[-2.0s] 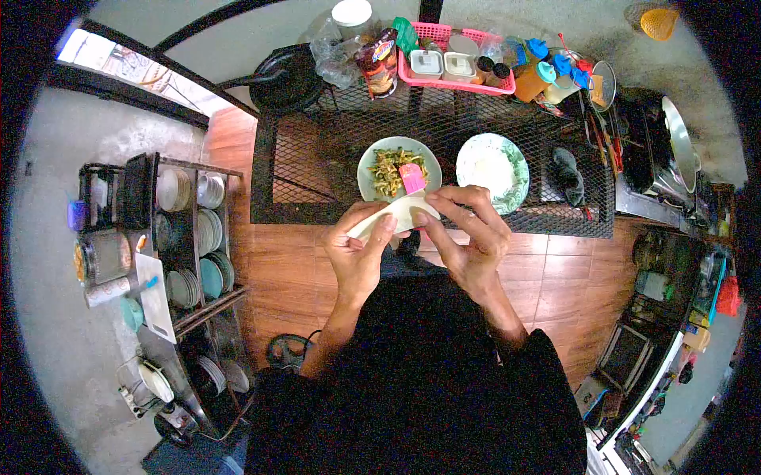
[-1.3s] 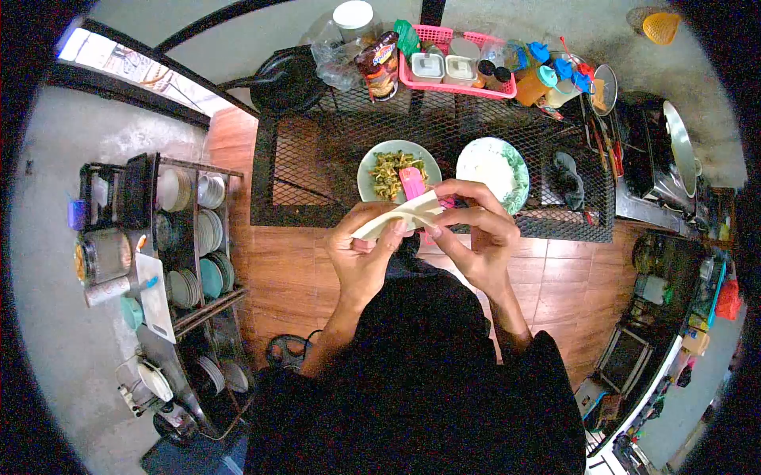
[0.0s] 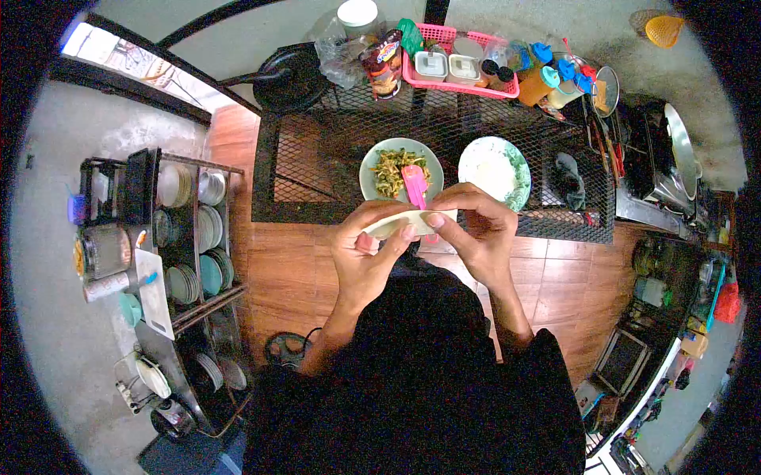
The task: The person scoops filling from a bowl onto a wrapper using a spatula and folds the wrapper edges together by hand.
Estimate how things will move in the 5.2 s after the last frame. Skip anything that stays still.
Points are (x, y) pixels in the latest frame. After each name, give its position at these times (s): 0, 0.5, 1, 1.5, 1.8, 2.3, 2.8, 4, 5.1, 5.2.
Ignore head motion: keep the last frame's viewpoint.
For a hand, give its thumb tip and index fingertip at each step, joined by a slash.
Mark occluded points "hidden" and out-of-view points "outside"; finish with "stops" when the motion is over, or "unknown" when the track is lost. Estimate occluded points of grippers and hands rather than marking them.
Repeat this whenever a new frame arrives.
folded filled dough wrapper: (411, 222) (410, 221) (420, 228) (430, 234) (428, 234) (408, 226) (401, 223) (395, 216) (412, 214) (413, 215)
left hand: (410, 229)/(407, 209) (399, 217)/(401, 210) (408, 224)/(408, 214) (414, 238)/(411, 215) (421, 239)/(419, 214) (413, 235)/(417, 219) (394, 221)/(405, 215) (387, 217)/(404, 207) (392, 216)/(389, 211) (395, 219)/(391, 212)
right hand: (431, 219)/(433, 207) (424, 217)/(425, 207) (432, 227)/(436, 214) (432, 244)/(437, 221) (427, 241)/(430, 218) (425, 233)/(424, 223) (405, 219)/(411, 218) (412, 223)/(419, 214) (423, 223)/(427, 212) (423, 223)/(428, 212)

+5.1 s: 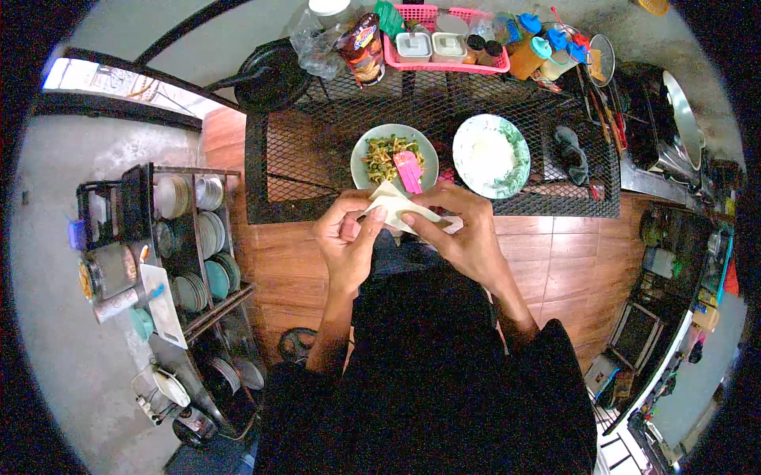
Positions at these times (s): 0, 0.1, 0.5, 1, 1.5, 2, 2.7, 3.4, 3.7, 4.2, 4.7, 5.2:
folded filled dough wrapper: (400, 209) (400, 209) (407, 228) (415, 243) (413, 254) (390, 229) (386, 210) (391, 217) (388, 218) (368, 213) (393, 204) (406, 207)
left hand: (378, 212)/(374, 207) (382, 215)/(376, 209) (390, 221)/(382, 209) (397, 224)/(392, 220) (397, 236)/(390, 225) (374, 215)/(383, 214) (378, 206)/(391, 201) (381, 204)/(388, 194) (374, 200)/(388, 196) (357, 192)/(375, 199) (381, 185)/(398, 195) (392, 187)/(409, 195)
right hand: (411, 218)/(415, 206) (411, 218)/(416, 205) (411, 225)/(413, 214) (412, 235)/(413, 221) (413, 246)/(414, 238) (408, 228)/(409, 222) (410, 217)/(411, 209) (404, 211)/(408, 207) (401, 212)/(402, 208) (488, 148)/(502, 136) (475, 151)/(489, 136) (468, 144)/(492, 136)

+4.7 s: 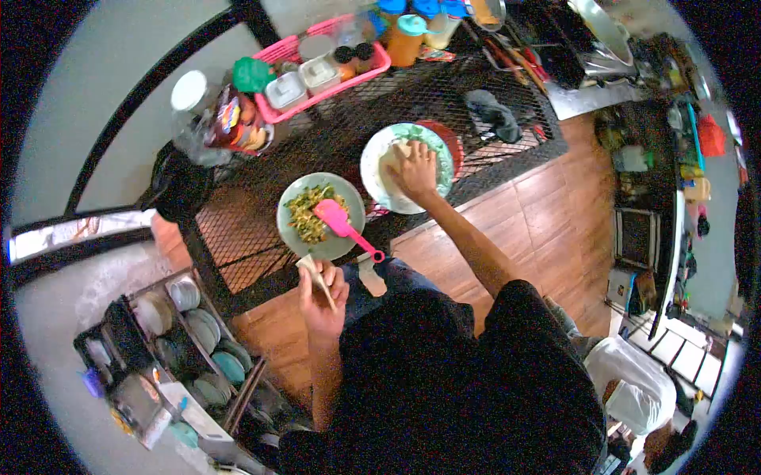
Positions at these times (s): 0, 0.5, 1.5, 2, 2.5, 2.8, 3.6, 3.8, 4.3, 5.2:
folded filled dough wrapper: (317, 280) (329, 279) (329, 277) (333, 278) (343, 273) (343, 275) (334, 284) (330, 283) (327, 282) (318, 293)
flat stack of dough wrappers: (397, 167) (402, 167) (407, 166) (408, 166) (411, 158) (413, 153) (415, 149) (412, 145) (423, 157) (428, 160)
left hand: (299, 268)/(318, 270) (307, 268)/(326, 266) (310, 268)/(331, 266) (316, 266)/(333, 268) (326, 261)/(339, 254) (326, 263)/(337, 248) (321, 272)/(333, 266) (314, 270)/(328, 266) (313, 270)/(325, 269) (302, 284)/(318, 279)
right hand: (388, 166)/(396, 143) (379, 162)/(400, 142) (408, 163)/(413, 146) (405, 162)/(437, 145) (410, 159)/(427, 146) (414, 151)/(429, 138) (421, 141)/(430, 133) (414, 143)/(423, 133) (426, 154)/(433, 149) (394, 167)/(395, 147)

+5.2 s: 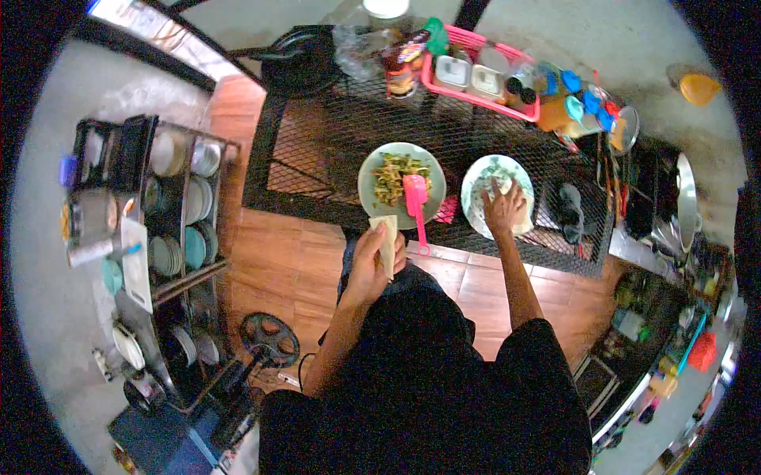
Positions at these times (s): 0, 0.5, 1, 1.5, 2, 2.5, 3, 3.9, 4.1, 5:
folded filled dough wrapper: (385, 243) (350, 236) (243, 270) (158, 303) (117, 307) (96, 291) (100, 318) (109, 334) (110, 337) (92, 273)
left hand: (379, 226)/(393, 232) (342, 222)/(365, 213) (230, 261)/(247, 258) (151, 303)/(157, 294) (115, 305)/(118, 294) (95, 292)/(97, 285) (98, 317)/(101, 311) (108, 335)/(109, 330) (109, 339)/(110, 334) (88, 273)/(93, 266)
right hand: (484, 194)/(495, 180) (492, 198)/(501, 180) (453, 182)/(468, 168) (164, 274)/(166, 265) (109, 305)/(107, 296) (91, 289)/(91, 286) (95, 315)/(94, 311) (123, 318)/(120, 313) (127, 314)/(122, 311) (81, 275)/(81, 269)

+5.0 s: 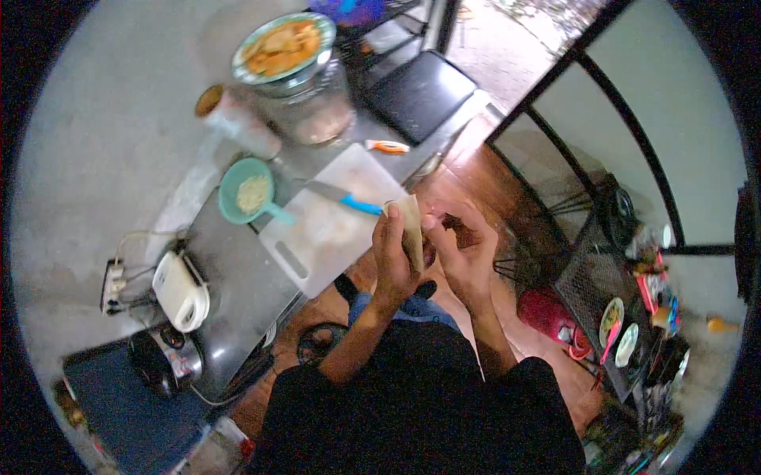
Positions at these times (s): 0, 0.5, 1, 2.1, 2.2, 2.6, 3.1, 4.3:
folded filled dough wrapper: (409, 228) (540, 235) (585, 221) (635, 372) (639, 372) (655, 375) (647, 392) (661, 368)
left hand: (404, 220)/(413, 215) (527, 210)/(537, 214) (574, 199)/(580, 209) (640, 352)/(636, 358) (645, 354)/(641, 359) (659, 360)/(655, 363) (646, 389)/(645, 381) (663, 359)/(661, 355)
right hand: (426, 223)/(429, 211) (551, 221)/(558, 214) (593, 210)/(597, 209) (647, 366)/(645, 366) (650, 366)/(648, 366) (662, 371)/(662, 370) (655, 393)/(654, 392) (669, 362)/(668, 360)

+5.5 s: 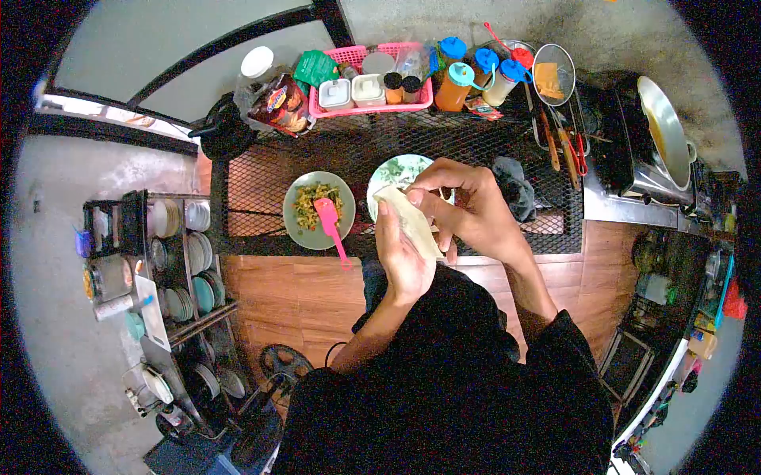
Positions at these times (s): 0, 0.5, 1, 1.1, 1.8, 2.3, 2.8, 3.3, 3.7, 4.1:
folded filled dough wrapper: (410, 221) (421, 217) (418, 224) (414, 220) (389, 200) (388, 202) (396, 210) (415, 212) stops
left hand: (375, 205)/(420, 189) (402, 201)/(414, 185) (395, 201)/(404, 183) (390, 200)/(401, 183) (343, 196)/(377, 175) (340, 196)/(371, 172) (384, 198)/(383, 188) (401, 205)/(401, 199) (405, 201)/(405, 197) (406, 200)/(404, 195)
right hand: (418, 199)/(414, 203) (417, 189)/(420, 188) (408, 194)/(410, 190) (406, 189)/(406, 182) (418, 215)/(421, 196) (415, 211)/(416, 197) (409, 208)/(409, 197) (420, 205)/(419, 199) (426, 204)/(425, 198) (427, 206)/(426, 200)

